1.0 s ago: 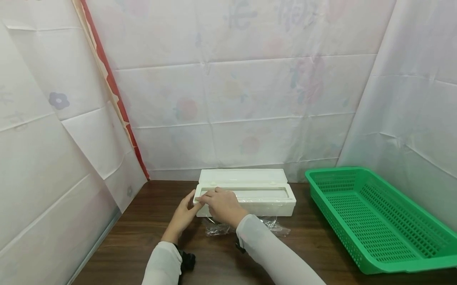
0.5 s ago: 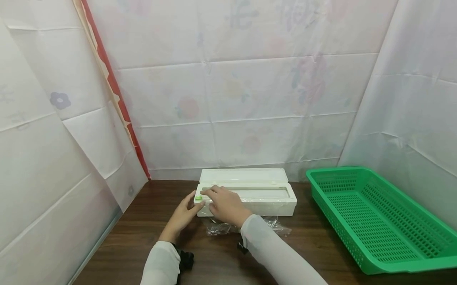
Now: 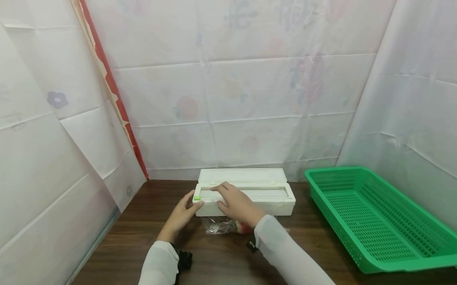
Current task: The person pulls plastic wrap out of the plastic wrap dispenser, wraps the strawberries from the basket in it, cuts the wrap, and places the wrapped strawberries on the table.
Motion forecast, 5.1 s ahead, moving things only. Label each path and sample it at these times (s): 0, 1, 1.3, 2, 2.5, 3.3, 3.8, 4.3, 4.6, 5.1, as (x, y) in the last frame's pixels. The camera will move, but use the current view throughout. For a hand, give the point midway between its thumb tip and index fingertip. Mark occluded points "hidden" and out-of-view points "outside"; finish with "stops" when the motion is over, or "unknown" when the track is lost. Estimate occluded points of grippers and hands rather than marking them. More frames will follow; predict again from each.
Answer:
red and white strawberry: (243, 227) (243, 227) (243, 227) (243, 227) (246, 224) (247, 228) (247, 240) stops
sheet of clear plastic wrap: (233, 224) (233, 224) (233, 224) (244, 216) (245, 218) (247, 219) (246, 230) (248, 232) stops
left hand: (192, 196) (194, 187) (205, 191) (225, 219) (231, 222) (234, 230) (234, 241) (235, 236) stops
right hand: (208, 196) (251, 201) (256, 205) (253, 220) (250, 224) (249, 231) (250, 240) stops

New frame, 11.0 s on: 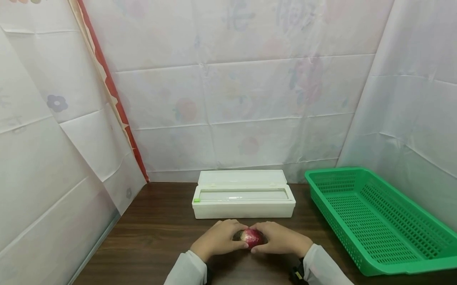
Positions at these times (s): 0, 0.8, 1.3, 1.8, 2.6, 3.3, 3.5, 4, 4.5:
red and white strawberry: (251, 237) (250, 221) (252, 216) (251, 211) (252, 207) stops
sheet of clear plastic wrap: (250, 237) (247, 221) (249, 217) (248, 212) (249, 208) stops
left hand: (243, 239) (243, 221) (244, 217) (243, 212) (241, 209) (242, 206) stops
right hand: (243, 242) (246, 221) (250, 212) (253, 207) (257, 206) (256, 204) (255, 204) (256, 215) (256, 213)

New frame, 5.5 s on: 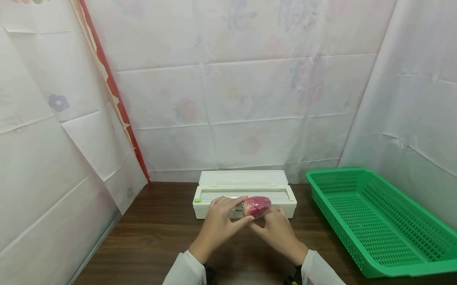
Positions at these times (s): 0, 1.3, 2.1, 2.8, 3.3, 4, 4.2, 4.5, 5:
left hand: (245, 209) (240, 207) (245, 209) (244, 209) (241, 207) (233, 199) (231, 197) stops
right hand: (243, 216) (252, 204) (246, 208) (242, 213) (249, 199) stops

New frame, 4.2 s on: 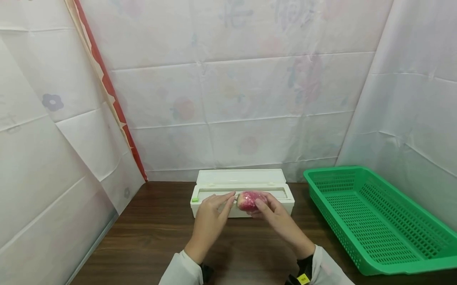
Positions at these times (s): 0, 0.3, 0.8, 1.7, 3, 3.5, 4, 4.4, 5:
left hand: (228, 197) (227, 197) (227, 198) (227, 207) (240, 212) stops

